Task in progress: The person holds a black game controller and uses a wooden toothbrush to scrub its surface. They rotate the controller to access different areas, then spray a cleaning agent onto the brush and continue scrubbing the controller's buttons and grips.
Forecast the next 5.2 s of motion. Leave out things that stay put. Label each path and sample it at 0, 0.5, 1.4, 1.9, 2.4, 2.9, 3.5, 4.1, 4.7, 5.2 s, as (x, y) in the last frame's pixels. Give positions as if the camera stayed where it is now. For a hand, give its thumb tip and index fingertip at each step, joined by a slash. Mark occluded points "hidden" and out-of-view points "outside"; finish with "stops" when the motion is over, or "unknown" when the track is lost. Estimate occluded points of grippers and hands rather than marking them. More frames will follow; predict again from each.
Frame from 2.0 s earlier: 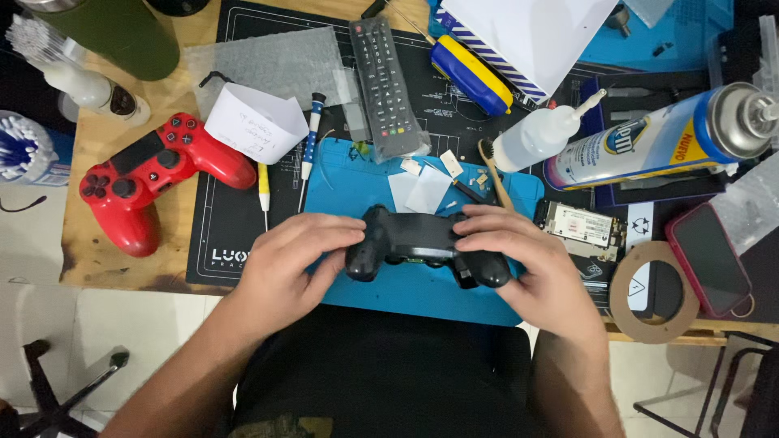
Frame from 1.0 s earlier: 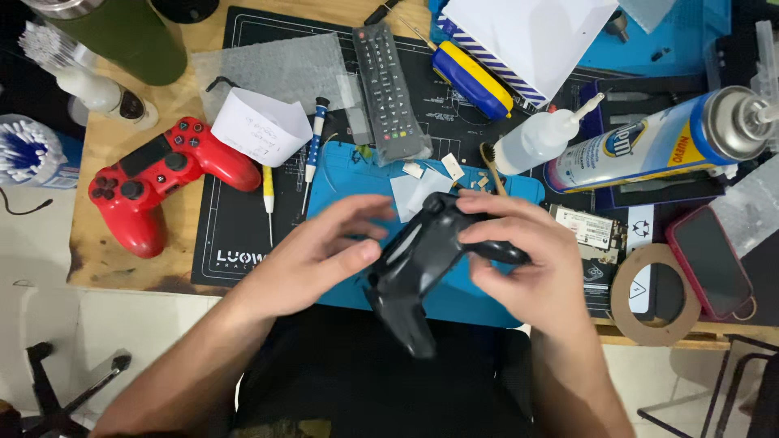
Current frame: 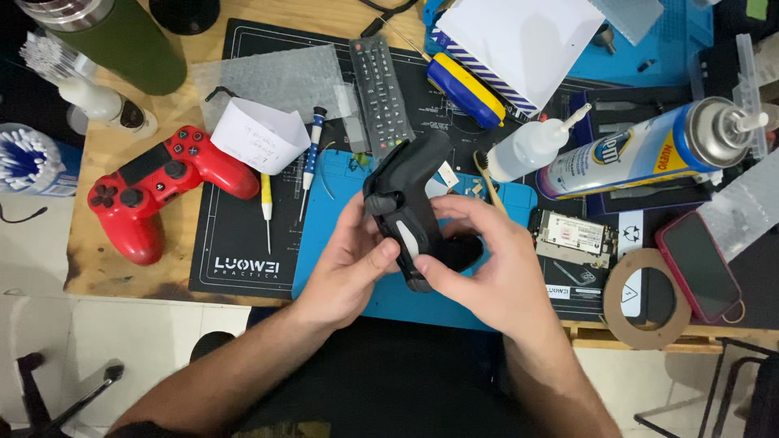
black game controller: (410, 213) (407, 217) (415, 247) (411, 252) (452, 205) (419, 202) (431, 219) (428, 238) (430, 253) (421, 260)
left hand: (391, 248)/(382, 184) (398, 258)/(381, 185) (422, 281)/(406, 207) (413, 280)/(406, 209) (388, 278)/(395, 211) (366, 225)/(371, 209) (370, 234)/(370, 190) (368, 229)/(366, 203) (380, 245)/(379, 205) (377, 239)/(372, 207)
right hand: (422, 259)/(429, 207) (419, 263)/(421, 211) (408, 255)/(413, 222) (430, 247)/(447, 203) (512, 206)/(521, 181) (461, 210)/(470, 194) (471, 229)/(494, 184) (464, 219)/(490, 209) (438, 264)/(439, 220) (432, 276)/(439, 222)

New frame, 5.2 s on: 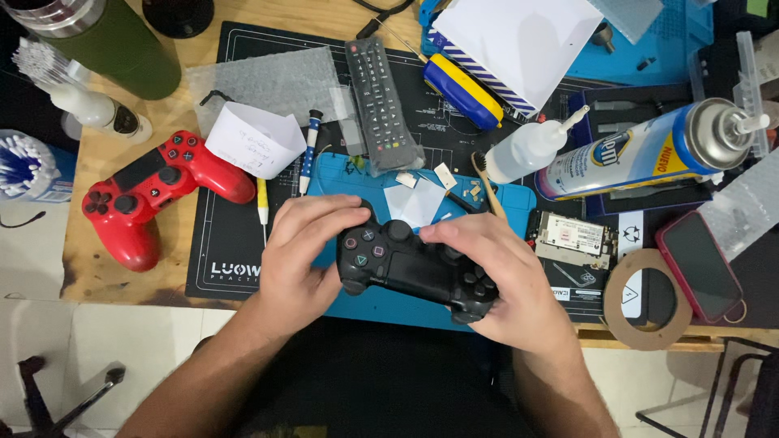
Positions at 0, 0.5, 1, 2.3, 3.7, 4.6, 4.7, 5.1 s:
black game controller: (416, 265) (416, 263) (420, 262) (390, 266) (407, 268) (408, 268) (408, 272) (397, 284)
wooden toothbrush: (489, 189) (489, 189) (489, 189) (489, 189) (491, 266) (505, 258) (519, 253) (492, 278)
left hand: (372, 244)/(367, 212) (373, 242)/(368, 210) (377, 254)/(368, 213) (336, 279)/(354, 233) (358, 270)/(371, 238) (359, 273)/(370, 240) stops
right hand: (428, 281)/(435, 228) (427, 279)/(436, 220) (431, 280)/(447, 204) (480, 235)/(489, 209) (519, 282)/(511, 278) (538, 271)/(530, 270) (556, 272)/(550, 269) (536, 292)/(542, 321)

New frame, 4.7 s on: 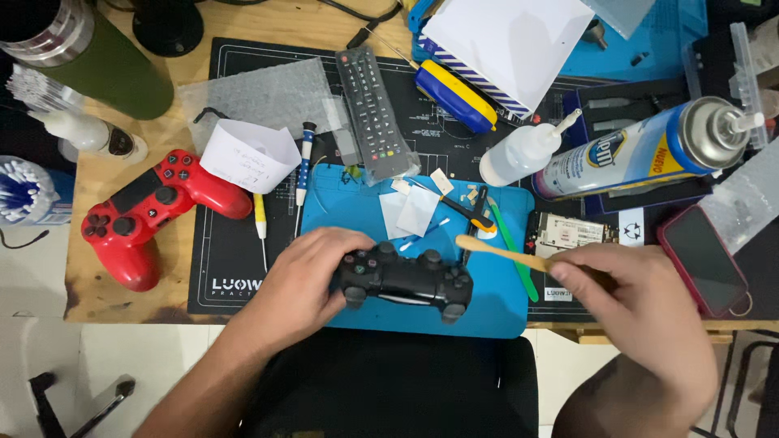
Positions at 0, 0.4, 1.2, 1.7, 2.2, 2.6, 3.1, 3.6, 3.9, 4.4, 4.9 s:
black game controller: (407, 279) (397, 292) (398, 291) (397, 292) (400, 281) (399, 280) (398, 281) (396, 289) stops
wooden toothbrush: (516, 257) (490, 283) (486, 291) (480, 274) (498, 281) (513, 266) (508, 266) (503, 259) (480, 287) (477, 288) (462, 279)
left hand: (354, 285)/(370, 250) (355, 286)/(367, 254) (357, 282)/(369, 254) (350, 281)/(366, 255) (349, 274)/(369, 241) (341, 274)/(365, 240) (343, 274)/(366, 242) (347, 279)/(365, 249) stops
right hand: (556, 272)/(550, 269) (537, 293)/(544, 321) (526, 300)/(514, 302) (526, 285)/(517, 299) (532, 288)/(524, 282) (543, 274)/(541, 274) (540, 278)/(534, 278) (542, 266)/(530, 289) (521, 294)/(514, 315) (520, 304)/(524, 319) (502, 299)/(502, 307)

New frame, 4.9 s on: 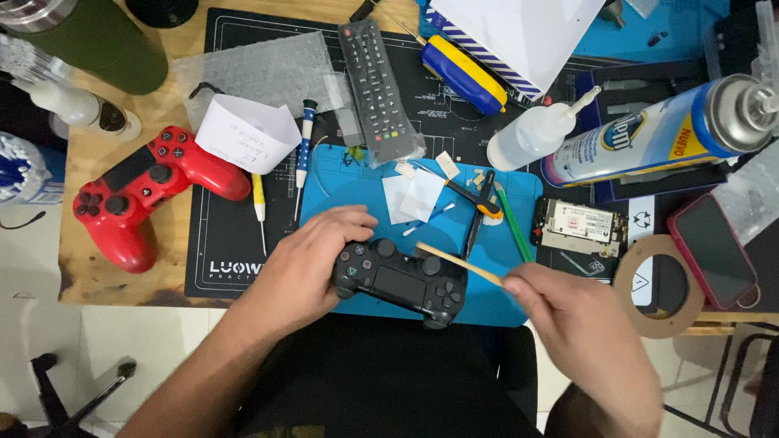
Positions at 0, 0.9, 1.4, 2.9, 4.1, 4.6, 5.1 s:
wooden toothbrush: (470, 266) (481, 259) (436, 257) (429, 241) (509, 207) (600, 216) (635, 230)
left hand: (355, 268)/(367, 239) (363, 267)/(370, 235) (358, 263)/(370, 228) (357, 267)/(369, 230) (338, 268)/(362, 249) (310, 235)/(314, 195) (331, 283)/(346, 239)
right hand: (509, 287)/(509, 296) (521, 275)/(515, 271) (468, 275)/(470, 277) (470, 258)/(495, 284) (472, 272)/(499, 268) (480, 282)/(531, 282) (485, 280)/(535, 284)

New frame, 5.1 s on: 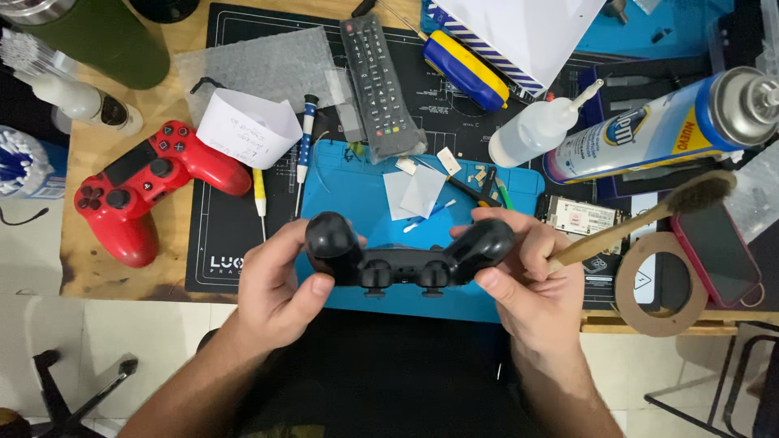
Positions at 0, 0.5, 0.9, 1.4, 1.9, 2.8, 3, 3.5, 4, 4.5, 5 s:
black game controller: (405, 262) (405, 260) (403, 262) (400, 259) (397, 259) (403, 256) (405, 257) (444, 349) (436, 295) (421, 231) (422, 230)
wooden toothbrush: (633, 225) (623, 211) (588, 196) (600, 198) (583, 190) (553, 169) (549, 169) (671, 237) (633, 190) (602, 239) (594, 255)
left hand: (327, 277)/(343, 234) (342, 274)/(339, 232) (325, 255)/(345, 222) (322, 238)/(343, 214) (325, 235)/(346, 219) (311, 219)/(359, 213) (311, 225)/(356, 214) (311, 300)/(367, 260) (333, 253)/(366, 233) (336, 213)/(370, 246) (340, 211)/(354, 258)
right hand: (482, 276)/(533, 280) (482, 271)/(530, 272) (485, 259)/(521, 259) (494, 240)/(531, 268) (497, 233)/(522, 261) (492, 209)/(492, 233) (491, 210)/(488, 234) (573, 290)/(557, 316) (541, 239)/(538, 262) (471, 287)/(532, 275) (466, 258)/(528, 272)

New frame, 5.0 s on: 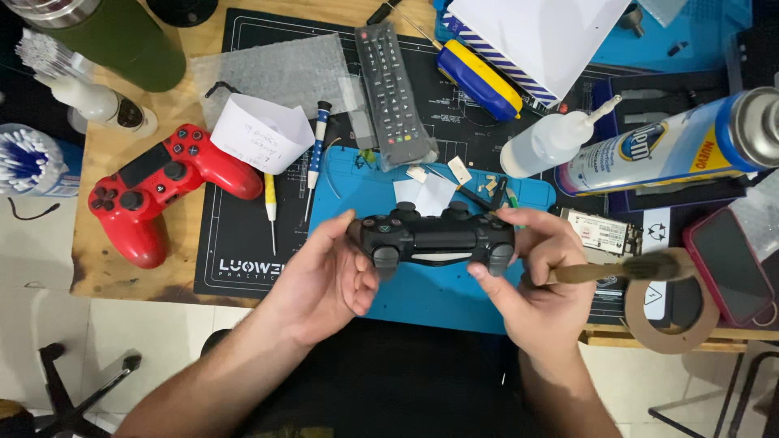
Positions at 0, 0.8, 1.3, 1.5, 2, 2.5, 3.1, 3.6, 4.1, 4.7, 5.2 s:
black game controller: (433, 238) (448, 249) (422, 222) (426, 223) (395, 204) (401, 206) (388, 190) (391, 183) (381, 176) (392, 183) (405, 198)
wooden toothbrush: (609, 270) (640, 275) (596, 281) (417, 258) (437, 282) (397, 256) (392, 254) (384, 246) (380, 237) (432, 245) (392, 239)
left hand: (351, 217)/(364, 264) (369, 250)/(409, 245) (396, 262)/(382, 189) (399, 264)/(383, 192) (376, 247)/(350, 179) (385, 250)/(364, 185) (371, 238)/(344, 177) (374, 257)/(369, 209) (370, 249)/(346, 184) (374, 245)/(367, 193) (385, 259)/(373, 195)
right hand: (478, 268)/(541, 285) (502, 265)/(565, 284) (564, 312)/(534, 303) (441, 304)/(455, 323) (461, 323)/(463, 343) (418, 301)/(421, 312) (409, 301)/(418, 307) (396, 296)/(387, 264) (392, 289)/(387, 292) (447, 274)/(445, 290) (425, 260)/(442, 281)

